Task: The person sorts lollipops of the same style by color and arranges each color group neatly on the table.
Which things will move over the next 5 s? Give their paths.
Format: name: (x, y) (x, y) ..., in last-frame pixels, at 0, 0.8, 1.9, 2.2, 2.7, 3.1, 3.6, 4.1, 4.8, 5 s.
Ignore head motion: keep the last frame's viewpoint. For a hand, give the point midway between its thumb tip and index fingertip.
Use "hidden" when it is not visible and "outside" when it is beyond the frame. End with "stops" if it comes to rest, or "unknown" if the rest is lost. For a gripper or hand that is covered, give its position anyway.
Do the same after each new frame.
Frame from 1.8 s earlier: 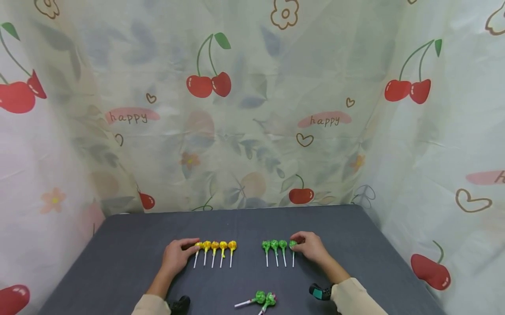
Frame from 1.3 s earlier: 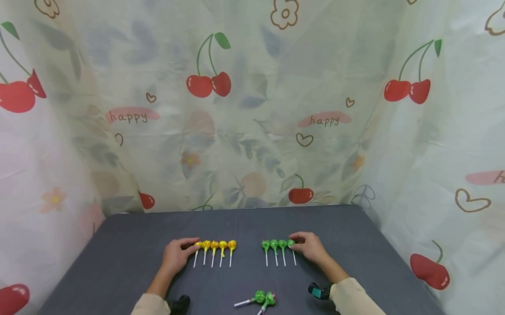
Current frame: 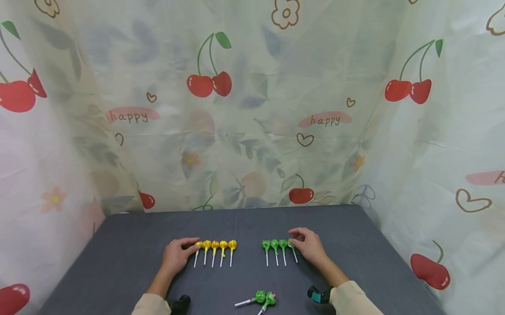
green lollipop: (270, 301) (270, 301) (271, 300) (273, 296) (282, 286) (286, 274) (293, 258) (301, 254) (303, 248) (302, 247)
right hand: (288, 234) (266, 263) (270, 294) (272, 291) (279, 279) (282, 267) (289, 252) (297, 248) (299, 242) (298, 240)

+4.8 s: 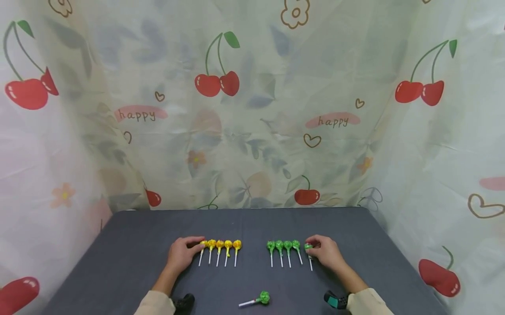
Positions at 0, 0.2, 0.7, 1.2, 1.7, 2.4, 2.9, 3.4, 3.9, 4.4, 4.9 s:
green lollipop: (262, 298) (262, 298) (262, 298) (262, 298) (262, 298) (262, 298) (262, 298) (262, 298) (262, 296) (265, 297) (276, 281)
right hand: (304, 244) (303, 242) (301, 240) (300, 239) (301, 237) (297, 232) (279, 244) (263, 270) (260, 291) (265, 292) (273, 278)

